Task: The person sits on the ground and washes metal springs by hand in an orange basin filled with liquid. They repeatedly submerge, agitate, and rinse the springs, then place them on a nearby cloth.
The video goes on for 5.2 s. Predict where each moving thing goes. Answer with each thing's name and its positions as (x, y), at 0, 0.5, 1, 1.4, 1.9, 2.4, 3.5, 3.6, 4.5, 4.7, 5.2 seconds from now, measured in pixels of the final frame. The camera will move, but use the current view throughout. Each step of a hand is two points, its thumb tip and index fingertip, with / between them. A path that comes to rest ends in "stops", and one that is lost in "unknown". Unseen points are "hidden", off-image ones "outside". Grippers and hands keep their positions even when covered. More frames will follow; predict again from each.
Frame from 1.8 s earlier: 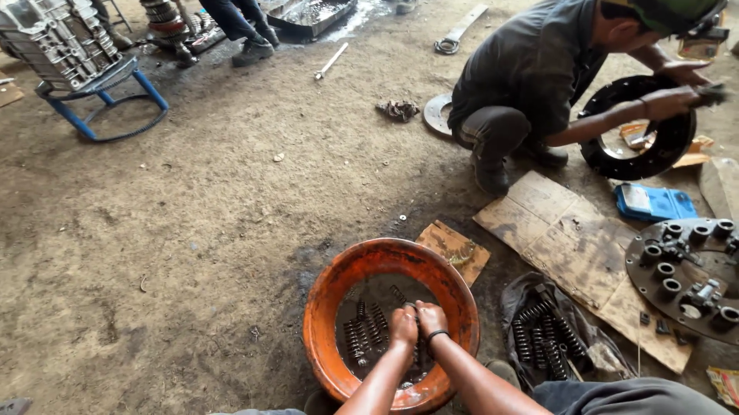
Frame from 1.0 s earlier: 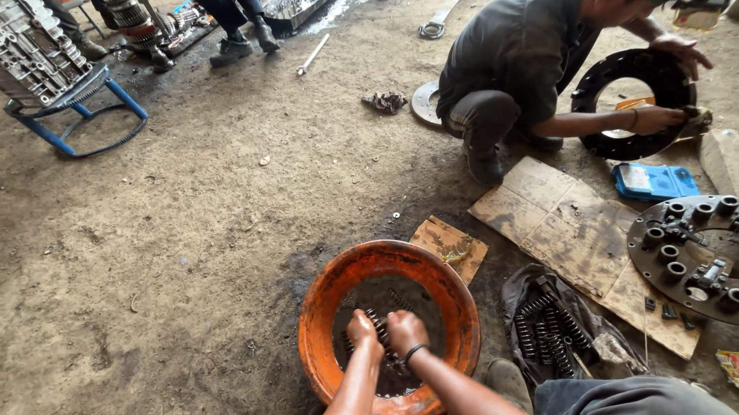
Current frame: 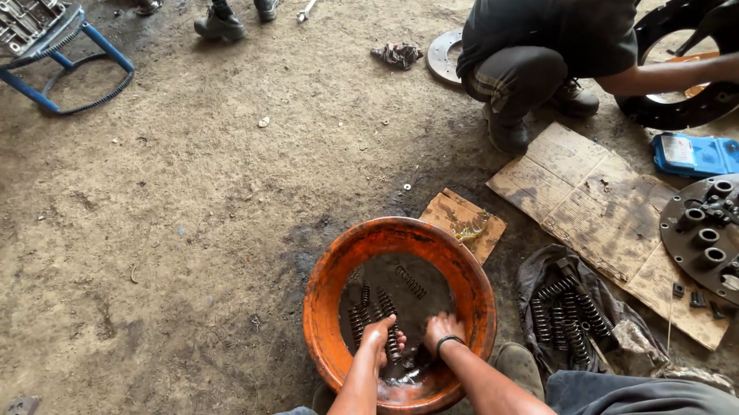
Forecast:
dark metal coil spring: (391, 338) (388, 339) (387, 317) (407, 316) (377, 304) (410, 319) (370, 335) (366, 334) (394, 304) (403, 305) (392, 296)
small dark soaked rag: (424, 352) (443, 318) (393, 312) (401, 318) (410, 325) (418, 332) (411, 361) (415, 344) (412, 322) (411, 317) (405, 296)
left hand: (394, 316)/(397, 325) (382, 310)/(390, 323) (375, 300)/(392, 305) (396, 303)/(407, 299) (363, 290)/(381, 306) (400, 301)/(410, 316) (355, 311)/(370, 320) (354, 317)/(369, 324) (384, 292)/(395, 293) (400, 301)/(401, 301) (379, 280)/(389, 293)
right hand: (431, 336)/(431, 327) (433, 362)/(425, 338) (391, 304)/(393, 307) (414, 293)/(420, 299) (380, 305)/(382, 306) (412, 297)/(417, 313) (421, 357)/(423, 349) (425, 339)/(425, 332) (392, 282)/(396, 279) (400, 284)/(394, 291) (401, 293)/(404, 297)

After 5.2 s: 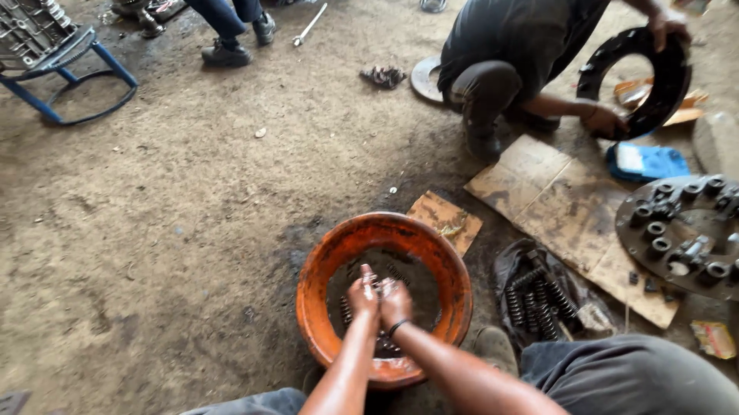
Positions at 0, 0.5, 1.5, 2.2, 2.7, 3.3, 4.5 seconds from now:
dark metal coil spring: (376, 286) (358, 285) (364, 316) (366, 307) (367, 301) (374, 308) (368, 291)
small dark soaked rag: (388, 285) (376, 291) (403, 327) (392, 310) (382, 297) (371, 287) hidden
left hand: (364, 271)/(374, 283) (341, 271)/(357, 274) (356, 290)/(362, 298) (365, 300)/(364, 302) (373, 295)/(369, 292) (390, 315)/(385, 299) (354, 284)/(356, 292)
right hand: (385, 281)/(388, 287) (374, 289)/(378, 290) (404, 329)/(403, 316) (380, 299)/(378, 302) (371, 309)/(370, 302) (361, 292)/(363, 288) (373, 292)/(383, 284)

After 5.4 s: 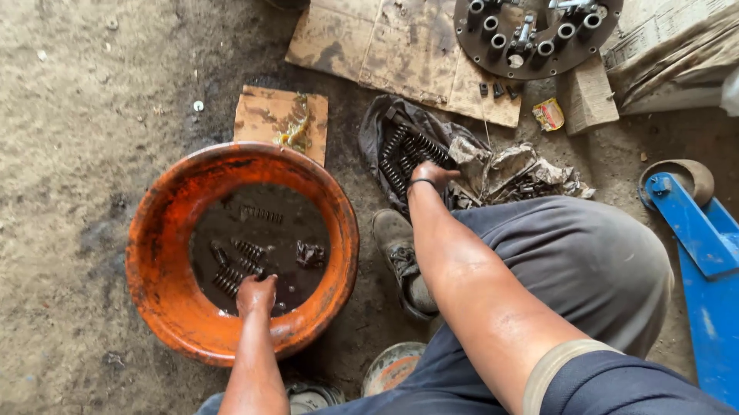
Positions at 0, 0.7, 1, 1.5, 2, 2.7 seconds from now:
small dark soaked rag: (309, 254) (298, 258) (301, 253) (308, 266) (329, 284) (328, 224)
dark metal coil spring: (231, 282) (231, 282) (231, 282) (261, 283) (260, 294) (255, 286)
left hand: (274, 278)/(254, 277) (285, 287)/(259, 275) (261, 286)/(223, 282) (269, 285)/(256, 291) (267, 290)/(256, 275) (234, 275)/(228, 267)
right hand: (429, 169)/(457, 174) (308, 272)/(301, 266) (311, 254)/(305, 249) (322, 264)/(317, 256) (335, 288)/(329, 274) (339, 268)/(328, 251)

